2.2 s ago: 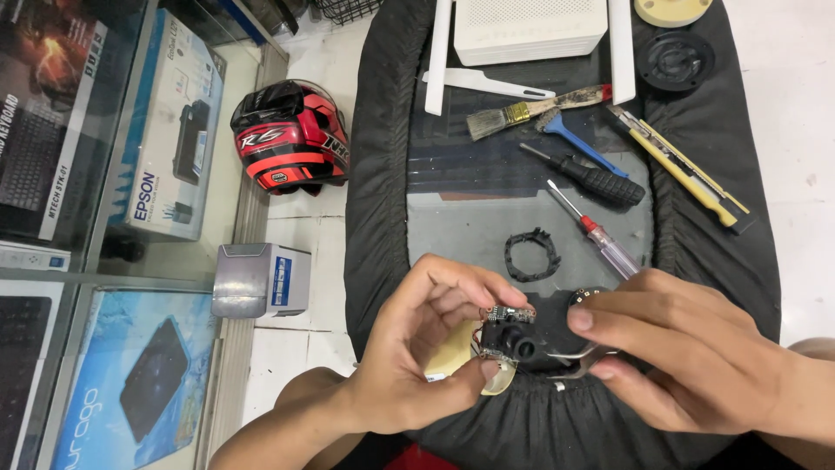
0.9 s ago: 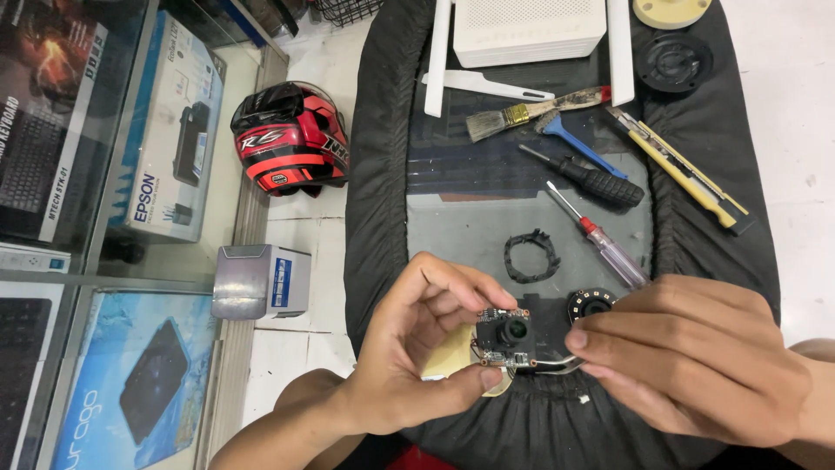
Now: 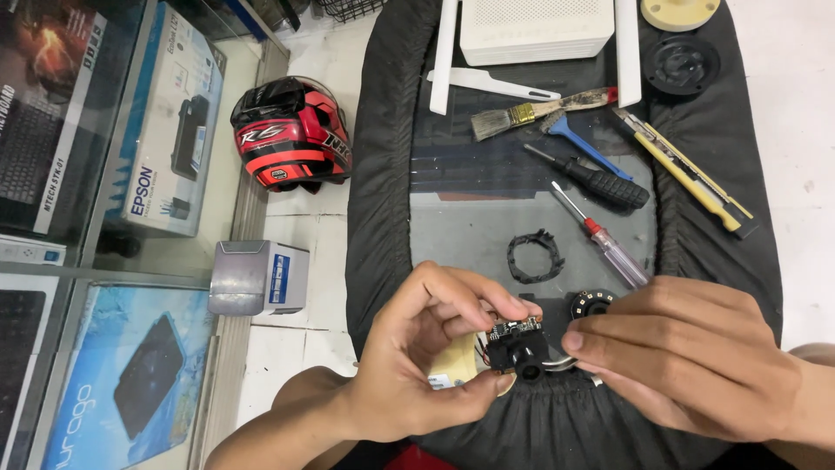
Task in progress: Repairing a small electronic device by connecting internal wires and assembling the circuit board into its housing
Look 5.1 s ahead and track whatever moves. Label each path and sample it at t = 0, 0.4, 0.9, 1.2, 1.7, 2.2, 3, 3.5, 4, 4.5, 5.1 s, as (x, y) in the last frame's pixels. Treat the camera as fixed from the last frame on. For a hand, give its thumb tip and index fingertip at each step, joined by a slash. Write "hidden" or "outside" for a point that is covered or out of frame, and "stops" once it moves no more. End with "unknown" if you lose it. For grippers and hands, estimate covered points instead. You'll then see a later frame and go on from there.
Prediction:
camera circuit board with lens: (517, 347) (515, 353) (517, 355) (516, 355) (519, 355) (521, 355) (519, 355) (520, 357) (518, 359) (520, 360) (528, 365)
metal tweezers: (561, 364) (557, 368) (559, 370) (557, 369) (568, 367) (576, 370) (570, 370) (570, 371) (584, 374) stops
left hand: (508, 381)/(480, 328) (502, 384)/(477, 334) (504, 385)/(479, 336) (506, 385)/(477, 335) (507, 386)/(479, 337) (511, 385)/(479, 335) (511, 387)/(479, 337) (509, 385)/(481, 337) (502, 372)/(481, 341) (500, 375)/(483, 345) (507, 383)/(494, 349)
right hand: (580, 362)/(577, 341) (579, 358)/(577, 344) (579, 361)/(572, 346) (589, 363)/(570, 343) (594, 360)/(571, 340) (592, 358)/(574, 339) (589, 357)/(572, 338) (590, 361)/(573, 342) (599, 365)/(594, 344) (597, 363)/(597, 343) (591, 359)/(595, 339)

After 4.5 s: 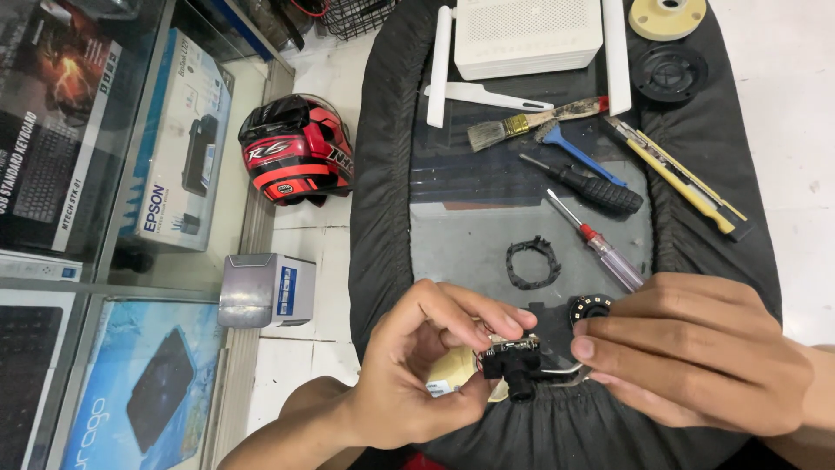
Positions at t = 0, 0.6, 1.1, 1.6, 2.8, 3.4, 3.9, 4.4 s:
camera circuit board with lens: (511, 363) (519, 367) (521, 367) (515, 356) (538, 336) (478, 338) (482, 341) (474, 329)
metal tweezers: (568, 373) (570, 371) (571, 372) (579, 362) (582, 298) (551, 271) (563, 252) (563, 252)
left hand: (494, 378)/(474, 349) (500, 386)/(485, 352) (504, 389)/(489, 350) (504, 386)/(486, 331) (524, 410)/(489, 328) (487, 347)/(486, 314) (489, 357)/(492, 320) (479, 339)/(483, 304)
right hand: (588, 366)/(587, 345) (582, 361)/(585, 342) (584, 360)/(587, 344) (608, 365)/(591, 323) (555, 331)/(544, 312) (550, 286)/(522, 261) (565, 271)/(544, 225) outside

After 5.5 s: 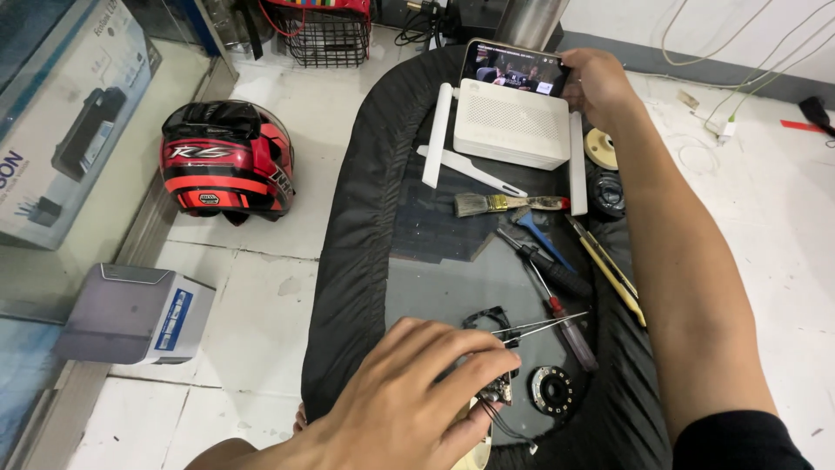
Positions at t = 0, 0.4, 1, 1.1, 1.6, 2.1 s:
right hand: (572, 59)/(554, 60) (572, 58)/(554, 53) (579, 46)/(564, 44) (580, 47)/(565, 44) (575, 55)/(558, 52) (572, 105)/(590, 73)

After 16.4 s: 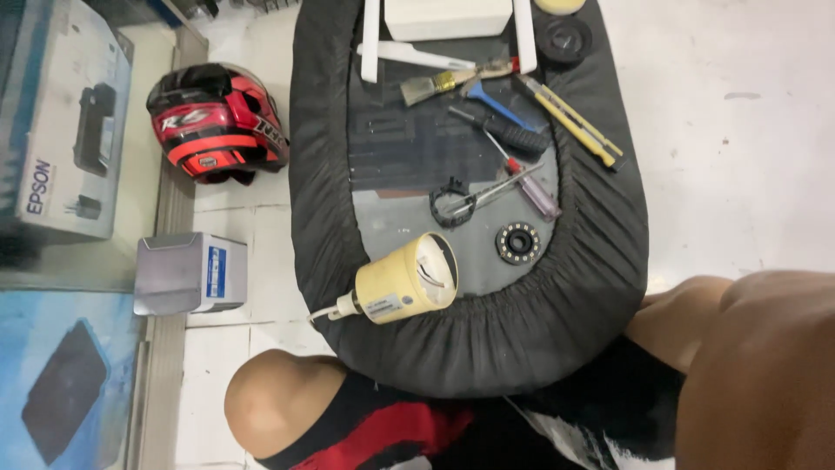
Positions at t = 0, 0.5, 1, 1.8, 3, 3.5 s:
camera circuit board with lens: hidden hidden hidden (472, 115) (453, 178) (453, 178)
cream cylindrical camera housing: (406, 279) (406, 279) (406, 279) (406, 279) (410, 268) (423, 265)

